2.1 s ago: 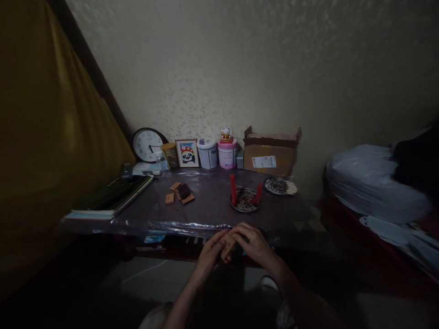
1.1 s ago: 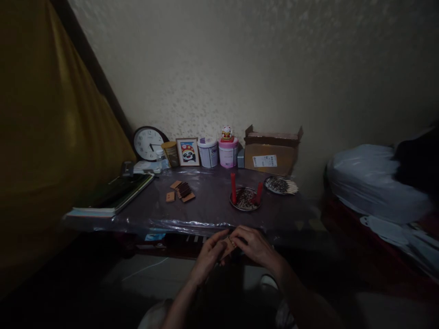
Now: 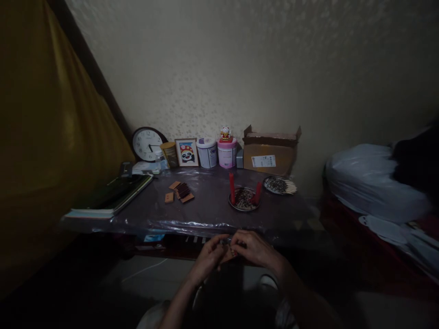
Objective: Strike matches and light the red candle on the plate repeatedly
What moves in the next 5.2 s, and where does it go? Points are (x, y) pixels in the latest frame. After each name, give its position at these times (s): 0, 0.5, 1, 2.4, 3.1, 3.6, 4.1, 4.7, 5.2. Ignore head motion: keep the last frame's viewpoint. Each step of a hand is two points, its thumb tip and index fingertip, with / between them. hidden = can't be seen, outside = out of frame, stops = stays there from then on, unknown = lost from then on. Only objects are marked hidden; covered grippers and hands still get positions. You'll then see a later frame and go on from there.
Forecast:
small brown matchbox: (228, 254) (229, 257) (228, 258) (225, 257) (224, 257) (224, 248) (221, 235) stops
wooden matchstick: hidden hidden hidden hidden hidden (232, 237) (228, 223) (226, 222) hidden
left hand: (227, 247)/(229, 237) (228, 249)/(231, 239) (228, 250)/(231, 240) (224, 252)/(231, 244) (224, 251)/(232, 244) (223, 241)/(226, 237) (219, 233)/(223, 223) (218, 231)/(221, 219) (217, 229)/(220, 219)
right hand: (235, 247)/(232, 249) (236, 251)/(233, 253) (235, 251)/(233, 253) (235, 250)/(232, 253) (234, 250)/(231, 253) (239, 237)/(232, 238) (230, 227)/(231, 229) (228, 225)/(227, 227) (226, 227)/(224, 228)

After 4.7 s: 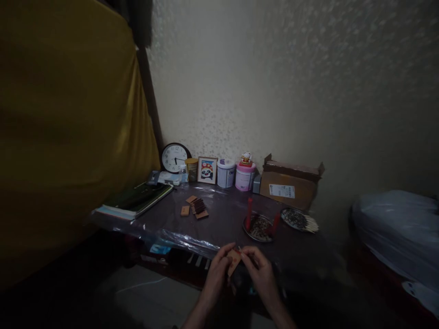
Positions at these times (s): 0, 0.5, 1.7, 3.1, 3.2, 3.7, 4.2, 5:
small brown matchbox: (234, 260) (233, 261) (238, 256) (243, 256) stops
wooden matchstick: (240, 249) hidden hidden (257, 244) (257, 245) (260, 245) (255, 249) (253, 250)
right hand: (242, 254)/(241, 255) (240, 256)/(238, 256) (246, 257)/(247, 260) (255, 252)/(257, 242) (255, 252)/(258, 242) (257, 248)/(261, 242) (255, 250)/(256, 247) (254, 250)/(255, 247)

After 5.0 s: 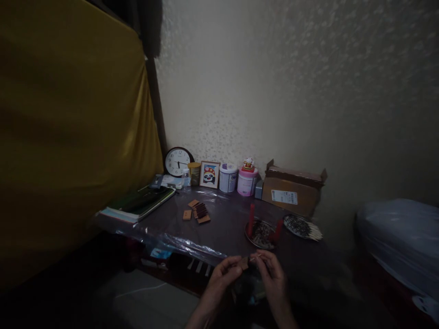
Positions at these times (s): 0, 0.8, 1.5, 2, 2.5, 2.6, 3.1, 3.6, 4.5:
small brown matchbox: (246, 263) (244, 263) (244, 262) (242, 264) (234, 269) (234, 268) (233, 266) stops
wooden matchstick: (255, 258) (252, 259) (250, 260) (248, 263) (241, 264) (241, 264) (240, 262) stops
left hand: (239, 269)/(240, 259) (238, 267)/(239, 260) (237, 265)/(240, 261) (236, 266)/(238, 265) (227, 273)/(231, 270) (226, 273)/(231, 269) (227, 272)/(230, 267) (227, 269)/(229, 263) (229, 271)/(230, 262)
right hand: (256, 257)/(257, 254) (256, 259)/(256, 260) (256, 259)/(255, 262) (254, 265)/(251, 265) (247, 272)/(244, 268) (247, 273)/(243, 269) (247, 272)/(242, 268) (253, 266)/(246, 262) (253, 270)/(247, 265)

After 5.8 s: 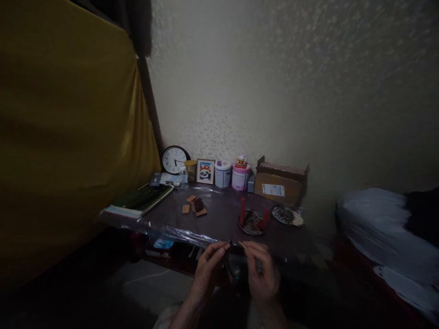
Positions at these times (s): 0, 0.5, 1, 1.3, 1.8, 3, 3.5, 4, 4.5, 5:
small brown matchbox: (228, 247) (218, 249) (207, 255) (206, 258) (206, 257) (207, 256) (208, 256) (211, 255) (217, 235) (223, 217)
wooden matchstick: (241, 244) (250, 232) (255, 229) (254, 229) (253, 226) (250, 219) (250, 215) (254, 212) (256, 203) (255, 202)
left hand: (224, 248)/(225, 245) (215, 250)/(217, 246) (203, 256)/(205, 251) (203, 258)/(204, 253) (203, 257)/(205, 253) (204, 257)/(205, 253) (205, 257)/(207, 253) (207, 257)/(209, 253) (212, 237)/(214, 234) (219, 218)/(221, 216)
right hand: (244, 251)/(239, 247) (257, 236)/(255, 236) (260, 233)/(258, 234) (260, 231)/(259, 233) (260, 229)/(259, 231) (257, 222)/(257, 222) (256, 219)/(257, 219) (260, 216)/(261, 216) (263, 206)/(263, 207) (262, 205)/(261, 206)

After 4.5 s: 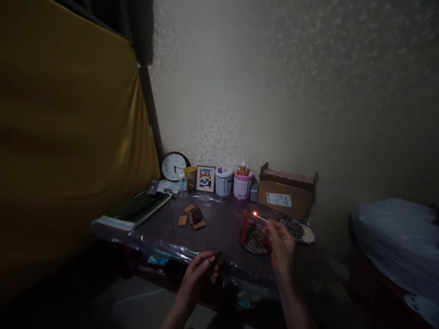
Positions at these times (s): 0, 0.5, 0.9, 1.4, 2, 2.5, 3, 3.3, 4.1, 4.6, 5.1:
small brown matchbox: (215, 257) (222, 234) stops
wooden matchstick: (260, 218) (259, 216) (256, 216) (253, 215) (253, 214) (252, 212) stops
left hand: (208, 260)/(211, 255) (217, 235)/(219, 232) (214, 237)/(217, 234) stops
right hand: (269, 222)/(268, 223) (267, 220)/(266, 221) (264, 220)/(263, 222) (260, 218)/(260, 220) (258, 218)/(260, 218) (258, 217)/(259, 217) (256, 215)/(257, 216) stops

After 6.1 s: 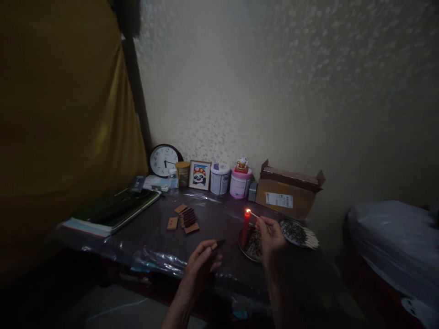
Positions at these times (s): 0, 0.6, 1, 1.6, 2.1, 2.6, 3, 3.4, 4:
wooden matchstick: (253, 214) (272, 217) (268, 229) (260, 252) (314, 247) (309, 245) stops
right hand: (260, 219)/(261, 219) (279, 219)/(275, 225) unknown

